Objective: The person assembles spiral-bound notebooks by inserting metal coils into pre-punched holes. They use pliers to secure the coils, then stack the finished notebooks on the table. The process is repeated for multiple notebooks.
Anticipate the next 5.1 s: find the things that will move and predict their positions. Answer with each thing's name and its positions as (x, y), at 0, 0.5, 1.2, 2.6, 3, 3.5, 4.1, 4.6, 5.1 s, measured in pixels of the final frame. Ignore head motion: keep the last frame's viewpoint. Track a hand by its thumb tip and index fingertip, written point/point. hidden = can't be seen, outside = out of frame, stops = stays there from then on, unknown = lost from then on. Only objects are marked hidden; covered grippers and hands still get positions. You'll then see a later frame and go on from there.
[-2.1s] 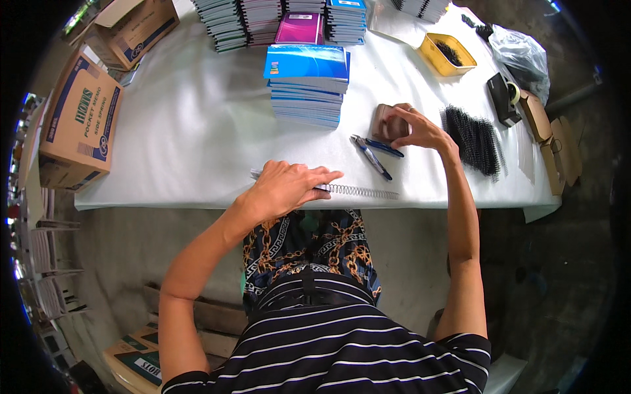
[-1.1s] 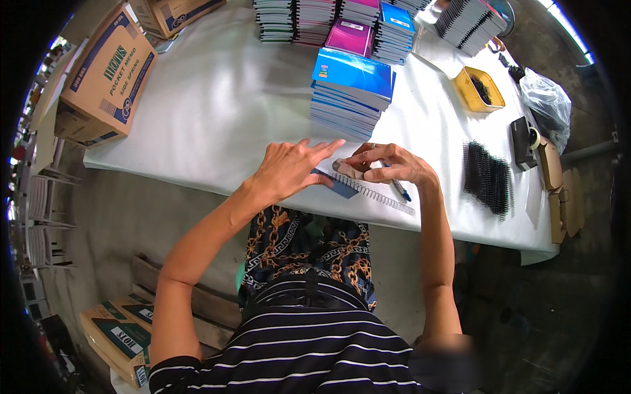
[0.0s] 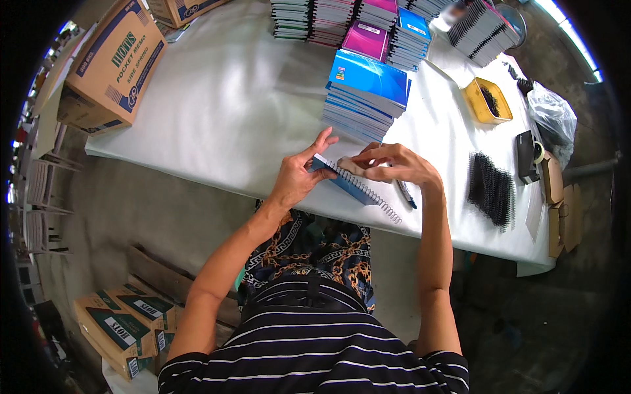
brown leather pad: (353, 165) (389, 157) (439, 162) stops
blue-handled pliers: (404, 190) (404, 190) (348, 205) (418, 186) stops
blue pocket notebook: (343, 181) (343, 182) (326, 158) (236, 125) stops
blue pocket notebook: (369, 78) (369, 78) (369, 78) (356, 105) (339, 182) (335, 176) (333, 185) stops
black spiral coil: (365, 189) (357, 184) (342, 164) (257, 121) stops
left hand: (336, 176)/(327, 126) (339, 175)/(335, 135) (332, 186)/(337, 152) (301, 108)/(319, 113) (330, 194)/(342, 156) (352, 180)/(375, 151) (348, 185)/(368, 161) (352, 192)/(369, 165) (348, 194)/(367, 168)
right hand: (373, 174)/(357, 162) (396, 169)/(389, 149) (344, 215)/(349, 191) (364, 139)/(358, 119) (351, 194)/(359, 178) (367, 186)/(377, 168) (479, 158)/(478, 149) (490, 164)/(486, 168) (470, 177)/(476, 177)

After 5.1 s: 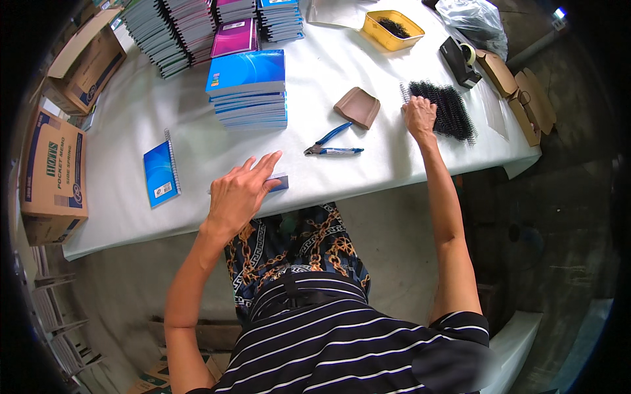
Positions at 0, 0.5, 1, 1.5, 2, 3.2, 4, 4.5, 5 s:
black spiral coil: hidden hidden (414, 104) (310, 165) (309, 162) (308, 163) (305, 162) (305, 164) (322, 170)
black spiral coil: (407, 106) (397, 122) (402, 121) stops
right hand: (404, 106)/(410, 103) (398, 115)/(405, 111) (405, 99)/(407, 93) (302, 174)/(293, 162) (301, 171)/(290, 161) (302, 174)/(291, 161) (288, 169)/(284, 158) (285, 173)/(283, 160) (289, 174)/(284, 169)

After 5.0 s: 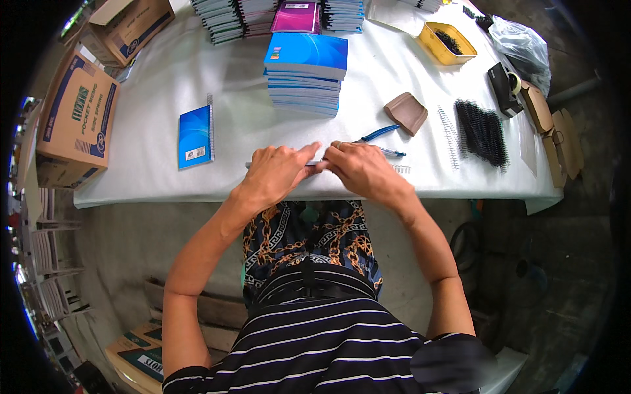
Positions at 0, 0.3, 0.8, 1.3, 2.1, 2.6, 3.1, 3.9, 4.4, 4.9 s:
brown leather pad: (405, 113) (406, 109) (332, 158) (314, 155) (320, 144) (329, 141) (321, 153) (292, 148) (415, 106) (437, 117)
blue-handled pliers: (379, 142) (379, 142) (379, 142) (379, 142) (379, 142) (379, 142) (379, 142) (379, 142) (379, 142) (362, 142)
blue pocket notebook: (291, 165) (294, 172) (294, 171) (292, 169) (298, 163) (306, 164) (307, 168) (313, 169) (310, 161) (297, 140)
black spiral coil: (369, 166) (356, 175) (354, 170) (342, 168) (351, 158) (353, 162) (344, 172) (330, 168) (315, 148) (304, 138)
left hand: (314, 171)/(317, 140) (318, 182)/(323, 152) (305, 178)/(305, 138) (302, 176)/(302, 128) (304, 168)/(301, 117) (302, 164)/(283, 110) (300, 168)/(283, 117) (301, 169)/(276, 116) (294, 165)/(299, 140) (300, 165)/(288, 128)
right hand: (335, 164)/(331, 157) (401, 121)/(406, 99) (346, 158)/(327, 149) (335, 159)/(320, 147) (335, 150)/(324, 140) (344, 149)/(324, 138) (336, 159)/(319, 146) (315, 155)/(304, 140) (409, 118)/(413, 100) (375, 146)/(377, 125)

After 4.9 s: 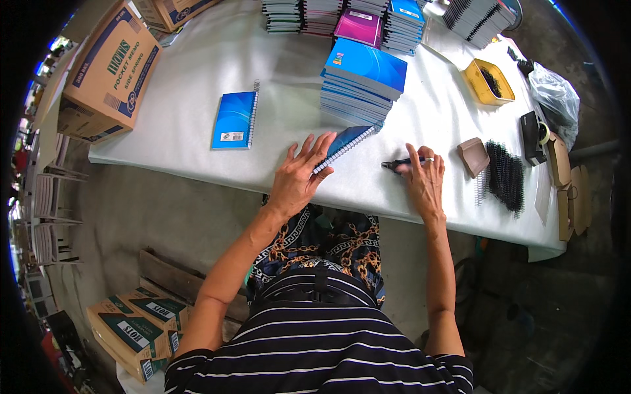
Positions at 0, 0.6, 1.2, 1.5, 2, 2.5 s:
blue-handled pliers: (403, 164) (355, 183) (384, 161) (393, 151) (395, 157) (395, 157)
blue pocket notebook: (338, 148) (334, 139) (297, 118) (240, 100) (222, 121) (238, 119)
black spiral coil: (346, 148) (344, 141) (306, 118) (247, 95) (203, 145) hidden
left hand: (336, 173)/(332, 135) (332, 163)/(335, 126) (295, 139)/(293, 103) (238, 118)/(231, 83) (218, 109)/(220, 91) (242, 125)/(235, 105)
right hand: (406, 168)/(411, 149) (349, 196)/(358, 172) (384, 164)/(387, 162) (382, 153)/(399, 128) (265, 129)/(244, 117) (393, 65)/(411, 75)

